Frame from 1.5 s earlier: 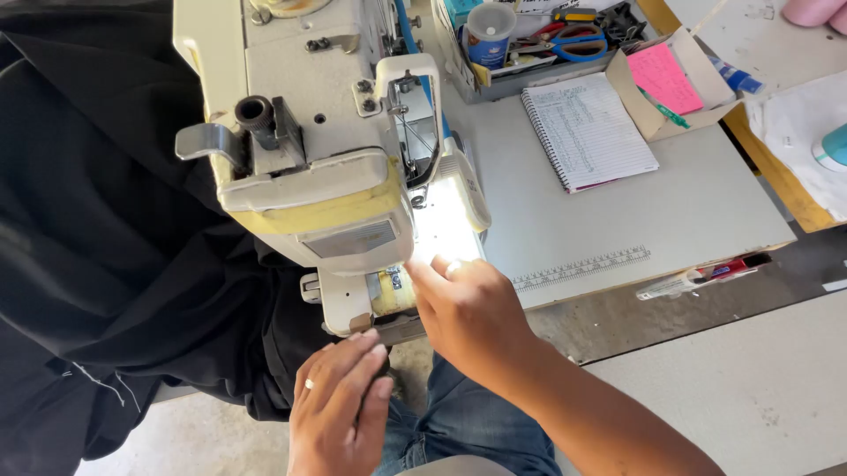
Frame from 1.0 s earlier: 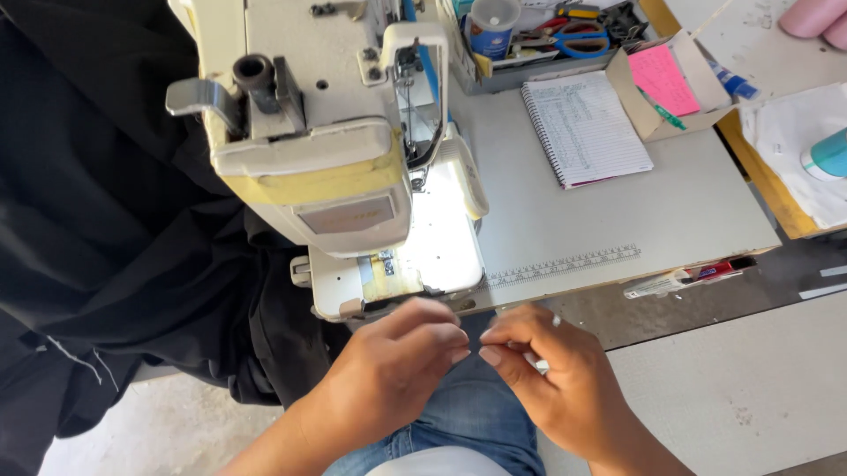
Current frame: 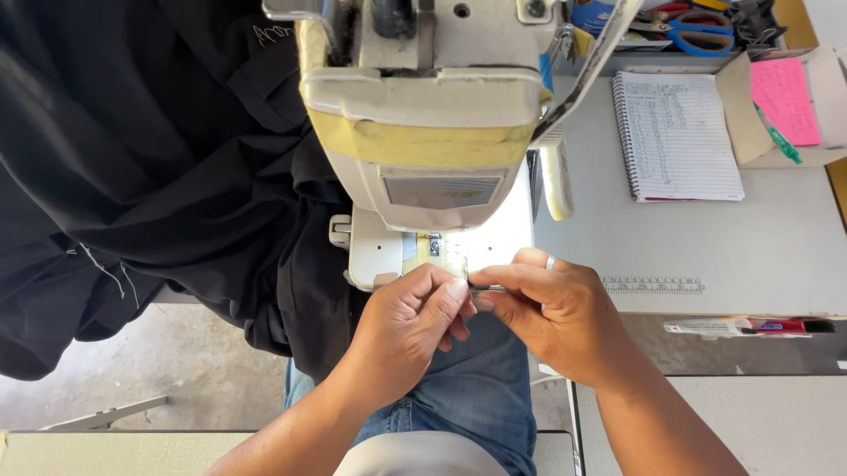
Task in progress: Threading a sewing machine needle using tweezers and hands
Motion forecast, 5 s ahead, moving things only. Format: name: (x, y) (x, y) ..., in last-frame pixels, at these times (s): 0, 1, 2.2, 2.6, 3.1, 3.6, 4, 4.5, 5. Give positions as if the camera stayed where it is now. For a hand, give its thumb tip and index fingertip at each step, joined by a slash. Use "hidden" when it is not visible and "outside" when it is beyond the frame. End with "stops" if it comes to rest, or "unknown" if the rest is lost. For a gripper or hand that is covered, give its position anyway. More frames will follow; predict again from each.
thin dark sewing thread: (468, 283) (463, 223) (459, 220) (460, 218) (460, 218) (458, 223) (457, 221) (451, 227) (452, 230)
left hand: (455, 285)/(464, 314) (450, 235)/(427, 229) (449, 226)/(428, 232) (452, 226)/(431, 232) (450, 225)/(431, 234) (443, 229)/(431, 235) (443, 226)/(429, 230) (427, 225)/(423, 233) (435, 233)/(430, 239)
right hand: (484, 298)/(474, 279) (474, 209)/(479, 210) (465, 216)/(468, 221) (469, 213)/(475, 217) (470, 213)/(476, 218) (464, 219)/(464, 223) stops

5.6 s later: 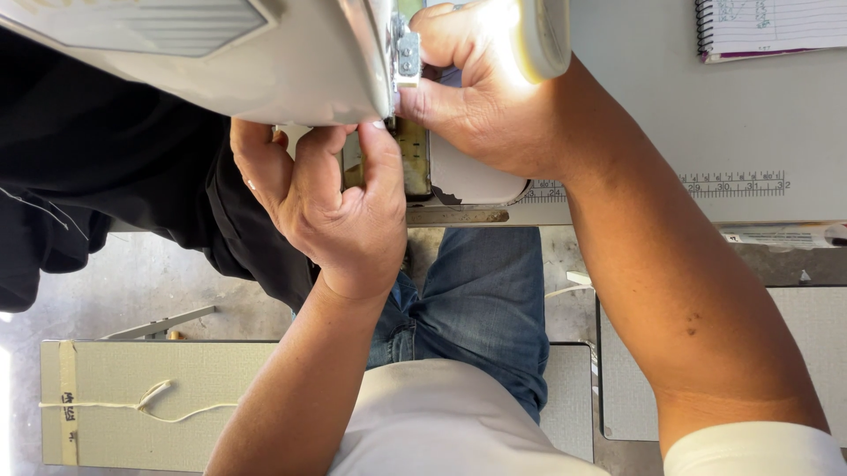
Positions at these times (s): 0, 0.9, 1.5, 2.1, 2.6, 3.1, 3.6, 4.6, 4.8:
red-handled thread snips: hidden hidden hidden (551, 9) (580, 119) (772, 229) (562, 163) (577, 9) (576, 9)
thin dark sewing thread: (386, 116) (387, 235) hidden hidden hidden (517, 145) (533, 149) (452, 225) (465, 240)
left hand: (353, 117)/(345, 132) (387, 306)/(389, 308) (420, 311)/(461, 279) (496, 193)/(486, 208) (484, 167)/(485, 175) (507, 137)/(529, 160) (523, 177)/(528, 199) (405, 269)/(425, 259) (439, 287)/(457, 269)
right hand: (383, 86)/(408, 105) (484, 237)/(459, 212) (443, 352)/(450, 361) (553, 3)/outside (579, 128)/(586, 120) (800, 212)/(789, 167) (562, 168)/(587, 142) (573, 22)/(571, 32) (563, 35)/(544, 44)

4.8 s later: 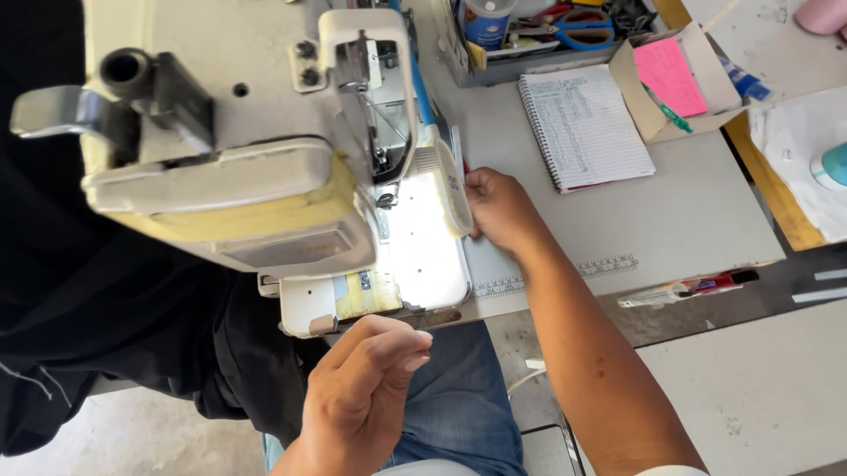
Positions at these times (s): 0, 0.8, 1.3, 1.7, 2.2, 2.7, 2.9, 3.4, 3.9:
metal tweezers: (458, 156) (555, 237) (509, 240) (510, 238) (540, 232) (512, 240) (460, 278) (459, 274) (450, 275)
red-handled thread snips: (468, 172) hidden hidden hidden hidden (464, 140) stops
thin dark sewing thread: (426, 324) (427, 255) (422, 248) (424, 250) (449, 243) (403, 236) (385, 233) (387, 238) (379, 238)
left hand: (416, 355)/(424, 343) (419, 259)/(441, 249) (422, 253)/(445, 250) (423, 256)/(447, 255) (422, 312)/(409, 280) (249, 195)/(137, 203) (121, 245)/(149, 259) (98, 265)/(54, 348) (47, 250)/(11, 344)
right hand: (463, 190)/(453, 196) (511, 247)/(510, 238) (470, 249)/(475, 232) (468, 249)/(472, 237) (492, 250)/(494, 229) (477, 218)/(468, 220) (413, 263)/(413, 264) (413, 258)/(406, 265) (415, 253)/(399, 267)

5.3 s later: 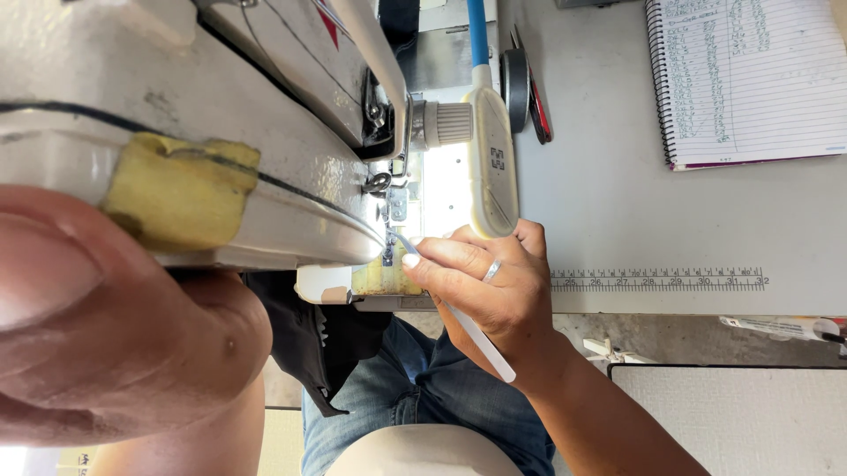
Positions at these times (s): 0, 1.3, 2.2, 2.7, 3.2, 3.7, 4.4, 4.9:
metal tweezers: (457, 312) (458, 311) (458, 310) (479, 289) (477, 286) (493, 299) (528, 312) (520, 302)
thin dark sewing thread: (390, 229) (391, 230) (390, 229) (407, 224) (400, 239) (393, 254) (404, 269) (403, 260)
left hand: (10, 204)/outside (51, 187)/outside (37, 180)/outside (81, 239)/(130, 178) (267, 194)/(234, 153) (348, 320)/(325, 300) (390, 260)/(395, 263) (391, 259)/(397, 258)
right hand: (435, 251)/(409, 271) (427, 259)/(411, 272) (425, 260)/(411, 270) (447, 254)/(423, 251) (432, 258)/(417, 252) (436, 288)/(435, 276) (466, 305)/(470, 280) (463, 294)/(469, 275)

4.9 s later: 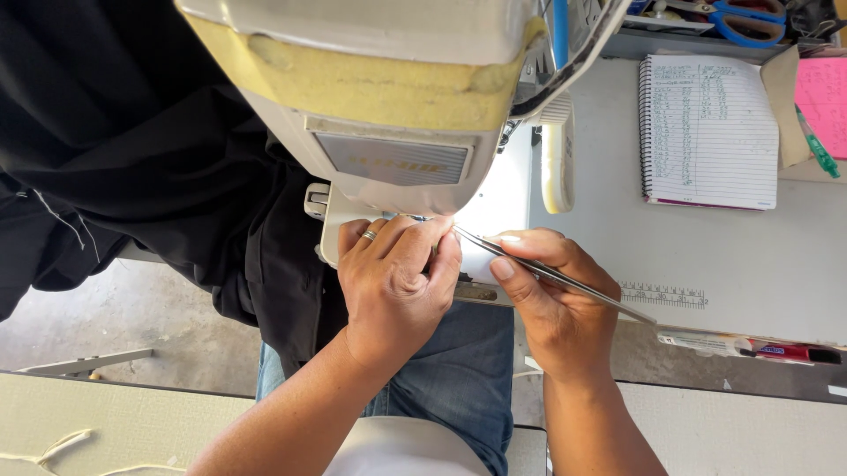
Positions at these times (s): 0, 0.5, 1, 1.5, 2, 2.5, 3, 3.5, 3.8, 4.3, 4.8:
metal tweezers: (553, 275) (553, 274) (542, 266) (518, 296) (498, 282) stops
thin dark sewing thread: (453, 226) (453, 227) (476, 171) (465, 182) (453, 194) stops
left hand: (442, 223)/(451, 222) (443, 222)/(450, 224) (349, 236)/(294, 293) (282, 78)/(288, 57) (319, 99)/(278, 53) (327, 40)/(324, 47) (303, 57)/(282, 25) (350, 77)/(283, 24) (345, 75)/(264, 20) (317, 44)/(311, 39) (314, 56)/(285, 32)
right hand: (501, 265)/(509, 248) (498, 263)/(505, 249) (499, 220)/(512, 222) (480, 240)/(479, 240) (487, 227)/(467, 233) (482, 228)/(462, 236) (474, 232)/(463, 237) (479, 230)/(464, 237) stops

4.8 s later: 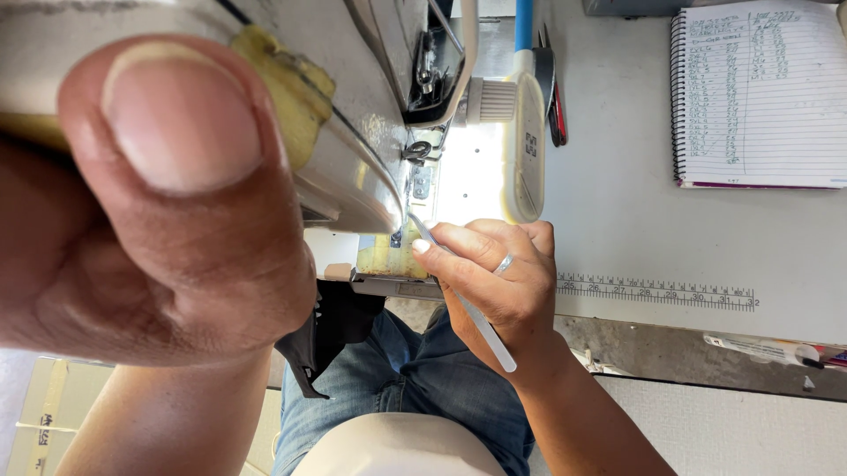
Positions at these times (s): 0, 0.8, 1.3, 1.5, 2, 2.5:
left hand: (181, 83)/(140, 62) (204, 87)/(109, 53) (181, 82)/(107, 61) (168, 61)/(135, 72) (139, 57)/(145, 80) (128, 54)/(156, 84)

